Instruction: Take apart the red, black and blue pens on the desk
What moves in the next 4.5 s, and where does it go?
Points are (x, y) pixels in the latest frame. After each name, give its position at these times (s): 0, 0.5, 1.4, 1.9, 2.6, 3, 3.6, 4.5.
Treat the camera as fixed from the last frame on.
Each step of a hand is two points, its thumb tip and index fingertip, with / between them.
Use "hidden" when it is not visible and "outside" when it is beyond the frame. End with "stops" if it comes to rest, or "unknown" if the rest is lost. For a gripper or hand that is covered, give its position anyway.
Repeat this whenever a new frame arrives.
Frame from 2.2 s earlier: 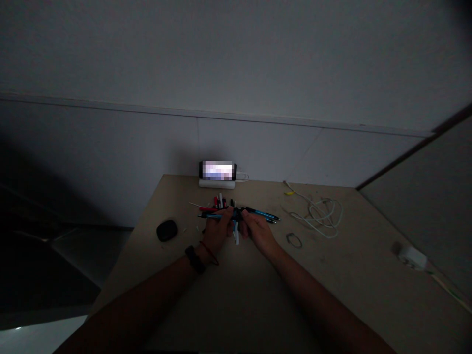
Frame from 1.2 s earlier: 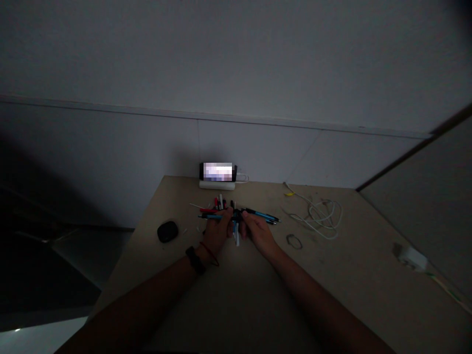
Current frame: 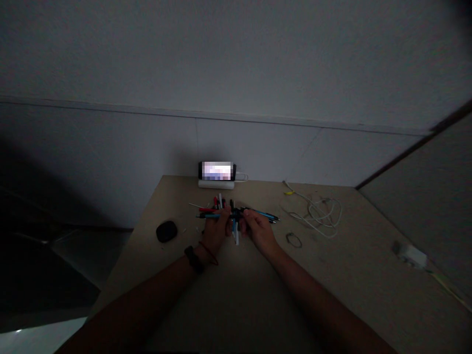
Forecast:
left hand: (230, 205)/(229, 222) (228, 204)/(230, 222) (228, 204)/(229, 224) (226, 203)/(229, 222) (221, 202)/(227, 222) (224, 202)/(228, 222) (235, 212)/(232, 231) (231, 206)/(227, 226)
right hand: (244, 210)/(242, 227) (245, 209)/(243, 220) (237, 218)/(239, 219) (237, 217)/(232, 217) (240, 215)/(241, 214) (246, 211)/(239, 208) (239, 217)/(244, 238) (240, 216)/(241, 229)

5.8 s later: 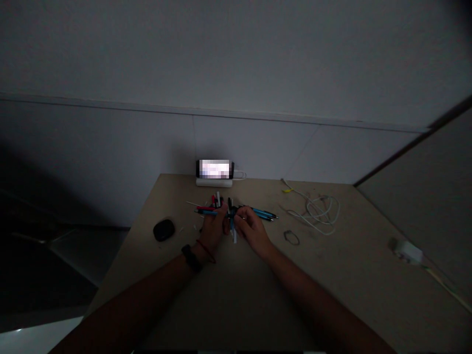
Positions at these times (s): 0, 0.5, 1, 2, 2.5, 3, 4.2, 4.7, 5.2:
black pen section: (232, 214) (232, 214) (233, 214) (234, 214) (233, 213) (233, 213) (234, 213) (250, 206) (254, 204)
left hand: (227, 203)/(226, 224) (227, 204)/(226, 225) (228, 204)/(228, 226) (229, 204)/(228, 226) (228, 204)/(228, 226) (229, 204)/(228, 227) (228, 203)/(228, 225) (224, 206)/(227, 218) (223, 203)/(224, 210)
right hand: (235, 216)/(237, 221) (234, 217)/(236, 223) (236, 215)/(238, 226) (234, 214)/(238, 221) (232, 216)/(238, 224) (232, 216)/(238, 228) (235, 214)/(238, 218) (248, 206)/(249, 209) (252, 206)/(255, 204)

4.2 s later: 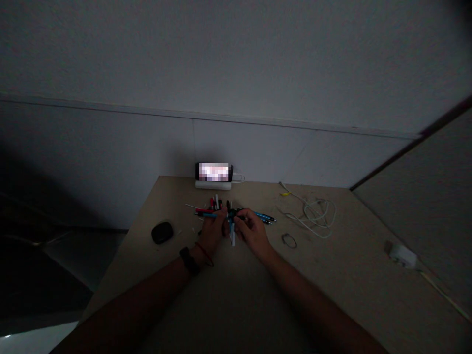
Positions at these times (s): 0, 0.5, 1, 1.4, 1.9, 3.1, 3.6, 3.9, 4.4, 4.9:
blue pen barrel: (209, 216) (203, 217) (202, 219) (205, 218) (210, 217) (218, 223) stops
black pen section: (232, 216) (248, 210) (252, 207) (255, 207) (251, 211) (250, 207) (255, 206) stops
thin white pen refill: hidden (233, 213) (235, 208) (238, 209) (233, 219) (238, 216) stops
left hand: (227, 207)/(227, 228) (223, 209)/(226, 221) (222, 207)/(223, 213) (222, 204)/(225, 216) (226, 207)/(229, 221) (237, 215)/(233, 232) stops
right hand: (234, 217)/(237, 221) (246, 210)/(247, 212) (251, 209)/(253, 208) (254, 208)/(256, 207) (249, 212)/(251, 211) (248, 208)/(249, 205) (254, 203)/(255, 206) (254, 203)/(254, 207) stops

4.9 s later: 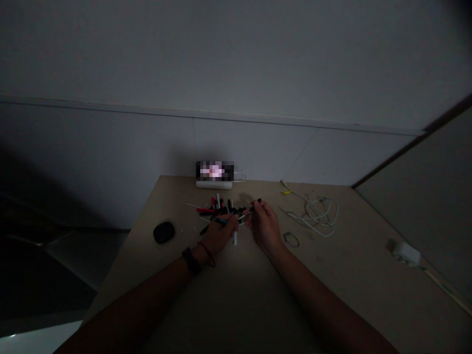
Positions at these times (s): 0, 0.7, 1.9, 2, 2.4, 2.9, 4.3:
right hand: (254, 202)/(253, 208) (254, 202)/(252, 208) (255, 202)/(254, 208) (256, 202)/(253, 208) (248, 206)/(248, 210) (246, 207)/(245, 213) (238, 212)/(231, 210)

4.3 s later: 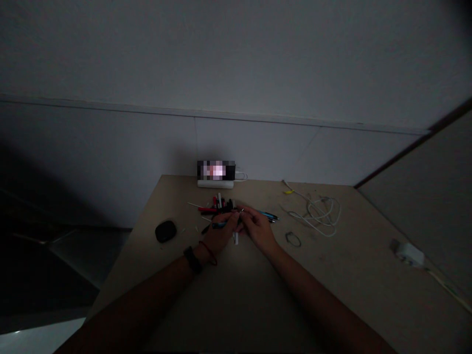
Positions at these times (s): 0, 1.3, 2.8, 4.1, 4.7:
right hand: (239, 211)/(233, 210) (245, 207)/(244, 213) (237, 213)/(238, 215) (236, 217)/(233, 215) (241, 211)/(238, 220)

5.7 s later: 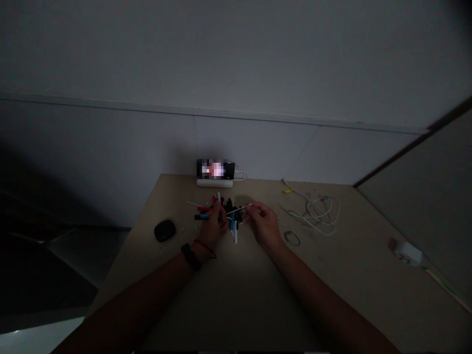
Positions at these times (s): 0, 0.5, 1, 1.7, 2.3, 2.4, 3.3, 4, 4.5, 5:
blue pen barrel: (204, 216) (216, 223) (234, 227) (244, 207) (258, 210) (261, 211) (248, 221) (244, 221) (232, 209) (234, 209)
left hand: (218, 200)/(223, 218) (233, 209)/(232, 221) (241, 224)/(237, 230) (236, 213)/(236, 216) (234, 218)/(235, 215) (232, 223)/(235, 216) (234, 213)/(233, 204) (231, 212)/(232, 203) (229, 212)/(223, 200) (251, 237)/(253, 216)
right hand: (247, 206)/(247, 206) (242, 209)/(239, 210) (228, 231)/(225, 225) (253, 204)/(251, 206) (255, 206)/(255, 208) (256, 206)/(256, 208) (250, 203)/(245, 210) (248, 204)/(241, 210) (243, 210)/(243, 206) (249, 210)/(238, 206)

